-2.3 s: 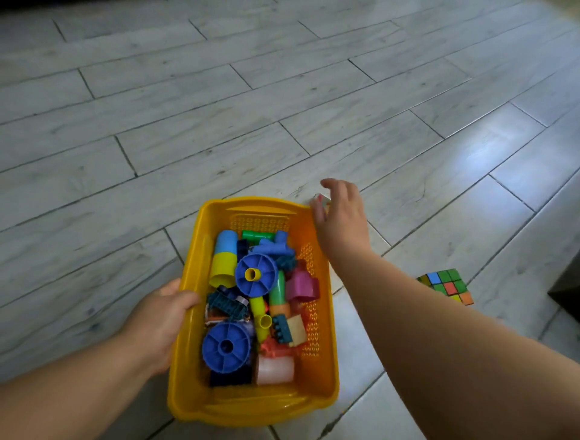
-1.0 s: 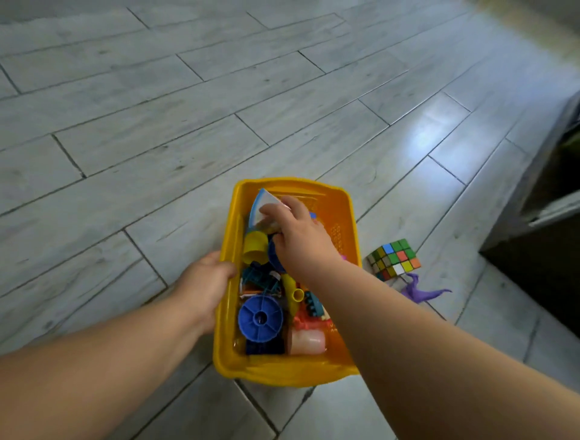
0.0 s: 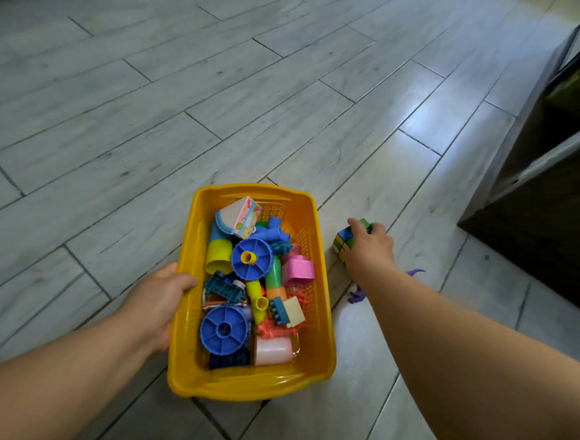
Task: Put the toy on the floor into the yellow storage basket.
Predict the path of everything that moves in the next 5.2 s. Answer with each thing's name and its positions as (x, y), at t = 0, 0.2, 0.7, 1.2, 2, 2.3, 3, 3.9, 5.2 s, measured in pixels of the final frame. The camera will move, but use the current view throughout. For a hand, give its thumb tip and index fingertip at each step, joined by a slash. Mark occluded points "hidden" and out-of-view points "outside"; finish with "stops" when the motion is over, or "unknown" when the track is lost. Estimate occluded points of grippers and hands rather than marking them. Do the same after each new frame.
yellow storage basket: (253, 290) (261, 286) (244, 282) (245, 278) (271, 271) (281, 278) (238, 266) hidden hidden
Rubik's cube: (352, 239) (351, 223) (271, 220) (220, 303) (227, 313) stops
purple toy dinosaur: (367, 290) (367, 290) (367, 290) (367, 290) (376, 275) (375, 274) (221, 250) outside outside
left hand: (199, 281)/(208, 267) (205, 278)/(216, 264) (190, 278)/(201, 263) (191, 274)/(203, 258) (213, 266)/(221, 256) (223, 268)/(231, 260) (184, 263)/(195, 248) unknown
right hand: (356, 248)/(353, 219) (354, 239)/(355, 201) (264, 243)/(268, 185) (215, 335)/(194, 271) (371, 292)/(357, 262) (367, 287)/(362, 266) (209, 254)/(218, 225) outside unknown

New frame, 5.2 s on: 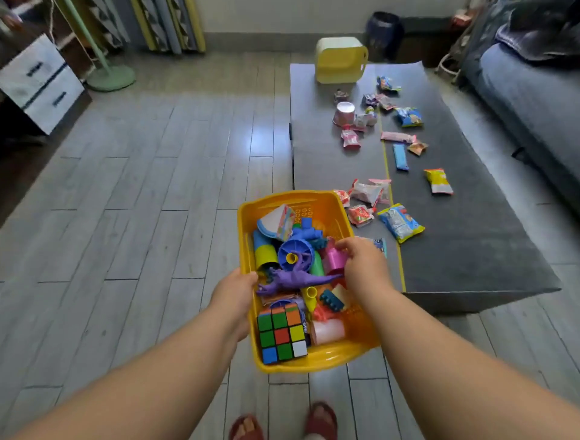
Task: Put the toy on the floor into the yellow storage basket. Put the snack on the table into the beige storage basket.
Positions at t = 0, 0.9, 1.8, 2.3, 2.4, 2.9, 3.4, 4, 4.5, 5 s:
yellow storage basket: (306, 279) (325, 240) (300, 199) hidden hidden hidden hidden hidden hidden hidden
beige storage basket: (341, 61) (341, 61) (341, 61) (341, 61) (341, 61) (341, 61) (338, 44) (350, 38) (352, 35) (358, 46)
purple jelly pouch: (341, 95) (341, 95) (341, 95) (341, 95) (341, 95) (341, 95) (341, 95) (338, 92) (368, 44) (344, 70)
left hand: (253, 275)/(264, 271) (294, 240)/(291, 239) (272, 122)/(272, 127) (299, 35)/(297, 42) (304, 24)/(302, 29) (337, 36)/(342, 27) (330, 49)/(346, 42) (333, 30)/(351, 27) (338, 36)/(355, 26) (342, 45)/(360, 39)
right hand: (352, 255)/(336, 243) (361, 240)/(351, 234) (318, 152)/(316, 148) (340, 64)/(339, 64) (344, 50)/(343, 50) (356, 43)/(358, 45) (357, 56)/(358, 57) (337, 89)/(345, 88) (363, 39)/(371, 42) (343, 66)/(347, 70)

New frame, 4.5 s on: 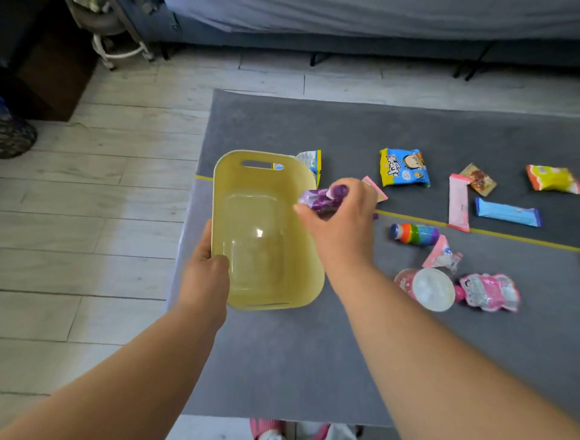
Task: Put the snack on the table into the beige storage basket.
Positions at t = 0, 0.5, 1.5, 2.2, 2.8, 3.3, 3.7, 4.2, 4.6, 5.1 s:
beige storage basket: (267, 230) (309, 228) (267, 207) (281, 205) (273, 194) (227, 181) (236, 182) (294, 190) (314, 204) (294, 195)
purple jelly pouch: (322, 199) (276, 258) (309, 221) stops
purple jelly pouch: (358, 219) (358, 219) (345, 219) (332, 147) (316, 179) (303, 205) stops
blue and yellow snack bag: (309, 165) (309, 165) (309, 165) hidden hidden (295, 164) (300, 159) (287, 129) (300, 175) (301, 166)
left hand: (224, 271)/(240, 215) (265, 265)/(271, 210) (244, 249)/(248, 200) (245, 236)/(254, 184) (228, 227)/(236, 179) (186, 214)/(189, 169) (194, 212)/(201, 168) (258, 212)/(267, 165) (275, 228)/(289, 179) (270, 219)/(282, 170)
right hand: (299, 206)/(333, 190) (271, 263)/(275, 252) (343, 215)/(376, 208) (341, 159)/(345, 153) (230, 211)/(240, 211) (290, 178)/(301, 152) (314, 167)/(308, 151) (301, 150)/(299, 126) (292, 192)/(312, 169) (364, 93)/(361, 82)

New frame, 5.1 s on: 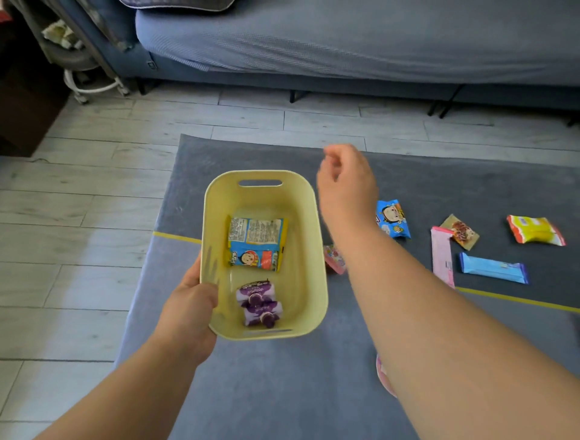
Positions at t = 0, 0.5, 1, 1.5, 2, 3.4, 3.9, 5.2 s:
beige storage basket: (264, 255) (267, 257) (282, 249) (274, 253) (325, 272) (340, 268) (340, 266) (347, 283)
pink triangular snack packet: (334, 259) (339, 245) (301, 246) (433, 314) stops
small rainbow bottle: (403, 298) (403, 298) (403, 298) (403, 298) (387, 294) (313, 298) (346, 314) (346, 314)
pink triangular snack packet: (432, 322) (432, 322) (432, 322) (432, 322) (432, 322) (432, 322) (426, 324) (459, 324)
left hand: (225, 308)/(240, 248) (224, 306)/(242, 254) (242, 299)/(258, 240) (230, 303)/(247, 242) (281, 324)/(293, 264) (304, 324)/(309, 266) (306, 320)/(318, 268) (310, 331)/(323, 276)
right hand: (332, 160)/(330, 146) (332, 247)/(337, 246) (299, 252)/(293, 237) (294, 242)/(283, 222) (394, 307)/(384, 281) (303, 300)/(303, 277) (412, 317)/(442, 313) (424, 246)/(426, 221)

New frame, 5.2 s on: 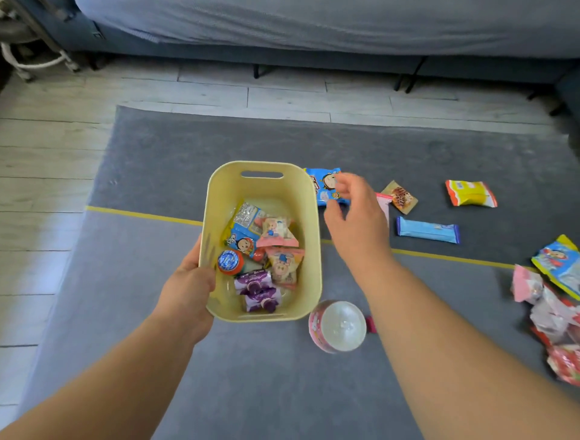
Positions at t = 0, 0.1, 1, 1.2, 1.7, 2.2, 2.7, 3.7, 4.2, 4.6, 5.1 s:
beige storage basket: (261, 241) (261, 242) (272, 254) (282, 250) (263, 235) (239, 208) (245, 209) (299, 230) (330, 231) (336, 230) (336, 229)
pink snack cup: (338, 327) (338, 327) (287, 185) (265, 208) (246, 212) (294, 213) stops
blue and yellow snack bag with cartoon face: (325, 186) (325, 186) (325, 186) (325, 186) (325, 186) (316, 184) (318, 176) (296, 191) (384, 182) stops
left hand: (221, 288)/(236, 235) (222, 291)/(238, 239) (236, 297)/(250, 244) (243, 295)/(258, 237) (216, 285)/(236, 228) (203, 255)/(214, 208) (206, 249)/(222, 206) (258, 271)/(281, 220) (293, 277)/(311, 227) (304, 277)/(313, 227) (305, 244)/(314, 215)
right hand: (333, 201)/(337, 177) (331, 237)/(346, 215) (282, 213)/(309, 162) (261, 237)/(269, 187) (233, 226)/(237, 183) (305, 201)/(316, 172) (323, 187)/(317, 171) (279, 218)/(305, 171) (404, 169)/(406, 163) (373, 224)/(369, 211) (384, 229)/(378, 222)

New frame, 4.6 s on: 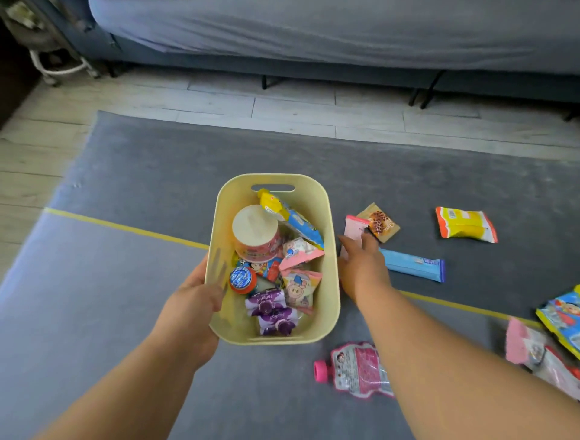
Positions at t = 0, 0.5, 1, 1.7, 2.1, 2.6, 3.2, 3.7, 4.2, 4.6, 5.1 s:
beige storage basket: (273, 259) (273, 257) (271, 259) (266, 269) (262, 255) (290, 256) (304, 258) (322, 252) (335, 258) (331, 272) (297, 266)
long pink snack bar: (353, 238) (359, 236) (232, 196) (258, 205) (268, 289) (299, 308) (321, 294) stops
long blue snack bar: (412, 265) (412, 265) (412, 265) (412, 265) (412, 265) (412, 265) (412, 265) (411, 270) (407, 187) (313, 269) (302, 285)
left hand: (225, 311)/(246, 253) (234, 272)/(249, 239) (234, 278)/(248, 233) (231, 296)/(245, 234) (219, 286)/(236, 227) (241, 285)/(264, 227) (256, 281)/(279, 228) (271, 276)/(294, 231) (289, 284)/(310, 232) (277, 297)/(301, 244) (245, 294)/(267, 244)
right hand: (338, 252)/(339, 236) (351, 259)/(348, 250) (304, 247)/(298, 235) (273, 168)/(284, 176) (249, 260)/(253, 232) (267, 262)/(299, 253) (380, 212)/(377, 206) (401, 270)/(393, 251) (405, 206)/(428, 171) (315, 281)/(323, 251) (363, 313)/(381, 293)

